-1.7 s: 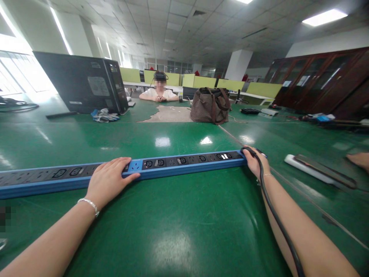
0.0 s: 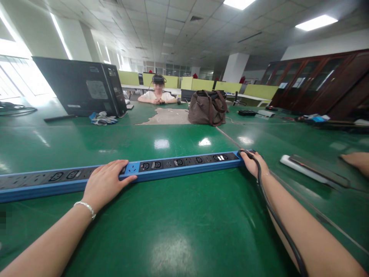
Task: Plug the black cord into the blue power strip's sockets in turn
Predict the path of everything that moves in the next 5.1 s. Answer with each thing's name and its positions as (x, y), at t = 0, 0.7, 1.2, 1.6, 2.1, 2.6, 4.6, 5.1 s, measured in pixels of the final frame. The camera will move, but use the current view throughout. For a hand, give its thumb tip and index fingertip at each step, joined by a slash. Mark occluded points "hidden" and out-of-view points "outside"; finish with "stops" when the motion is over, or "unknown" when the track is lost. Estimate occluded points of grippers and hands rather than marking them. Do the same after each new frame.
black plug with power cord: (243, 153) (243, 153) (243, 153) (240, 152) (236, 152) (235, 154) (243, 147) (211, 154)

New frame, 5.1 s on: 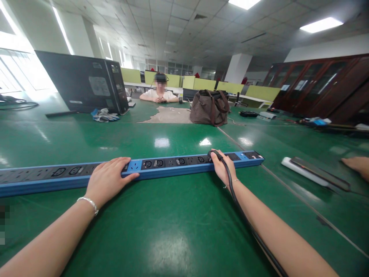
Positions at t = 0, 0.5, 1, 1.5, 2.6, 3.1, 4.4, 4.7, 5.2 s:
black plug with power cord: (213, 154) (214, 155) (211, 156) (212, 158) (220, 151) (184, 159) (174, 157) (176, 155) (172, 158)
right hand: (212, 153)/(209, 151) (213, 155)/(211, 154) (211, 157)/(210, 153) (210, 158)/(211, 154) (222, 152)/(218, 151) (185, 157)/(184, 149) (172, 156)/(172, 154) (174, 154)/(173, 153) (168, 157)/(170, 154)

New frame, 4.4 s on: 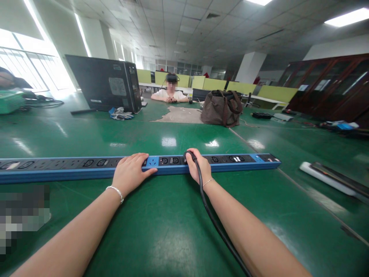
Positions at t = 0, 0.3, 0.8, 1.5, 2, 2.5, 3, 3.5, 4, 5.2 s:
right hand: (188, 154)/(187, 152) (190, 152)/(188, 151) (184, 155)/(185, 153) (190, 152)/(187, 153) (184, 154)/(185, 154) (184, 159)/(184, 157) (184, 159)/(184, 155) (184, 160)/(185, 155) (185, 162)/(184, 155) (186, 162)/(183, 155)

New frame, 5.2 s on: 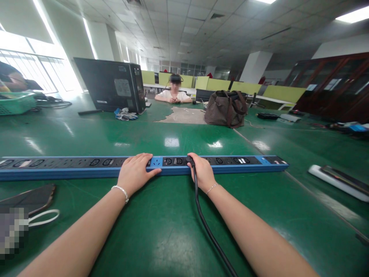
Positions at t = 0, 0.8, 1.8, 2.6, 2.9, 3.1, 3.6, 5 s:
black plug with power cord: (190, 160) (191, 160) (158, 158) (154, 160) stops
right hand: (190, 163)/(187, 156) (190, 162)/(187, 156) (157, 160)/(155, 153) (154, 162)/(154, 157) (153, 162)/(153, 157) (155, 164)/(154, 156) (178, 165)/(173, 149) (183, 170)/(177, 162)

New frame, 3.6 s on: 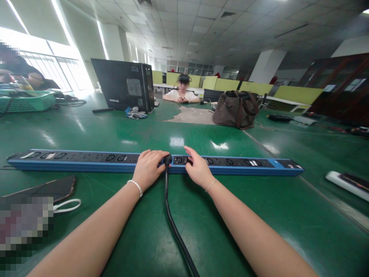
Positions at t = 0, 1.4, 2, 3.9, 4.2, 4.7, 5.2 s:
black plug with power cord: (168, 160) (167, 159) (168, 158) hidden (132, 156) stops
right hand: (188, 164)/(183, 148) (192, 169)/(186, 160) stops

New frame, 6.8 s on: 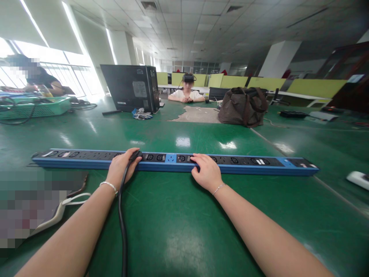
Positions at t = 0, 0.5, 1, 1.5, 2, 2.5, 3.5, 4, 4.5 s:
black plug with power cord: (136, 155) (136, 155) (121, 147) (165, 151) (168, 154) (170, 156) (166, 157) stops
left hand: (140, 157)/(138, 149) (139, 156)/(138, 149) (126, 149)/(125, 143) (169, 153)/(166, 147) (171, 156)/(169, 151) (174, 158)/(172, 154) (164, 163)/(168, 151) stops

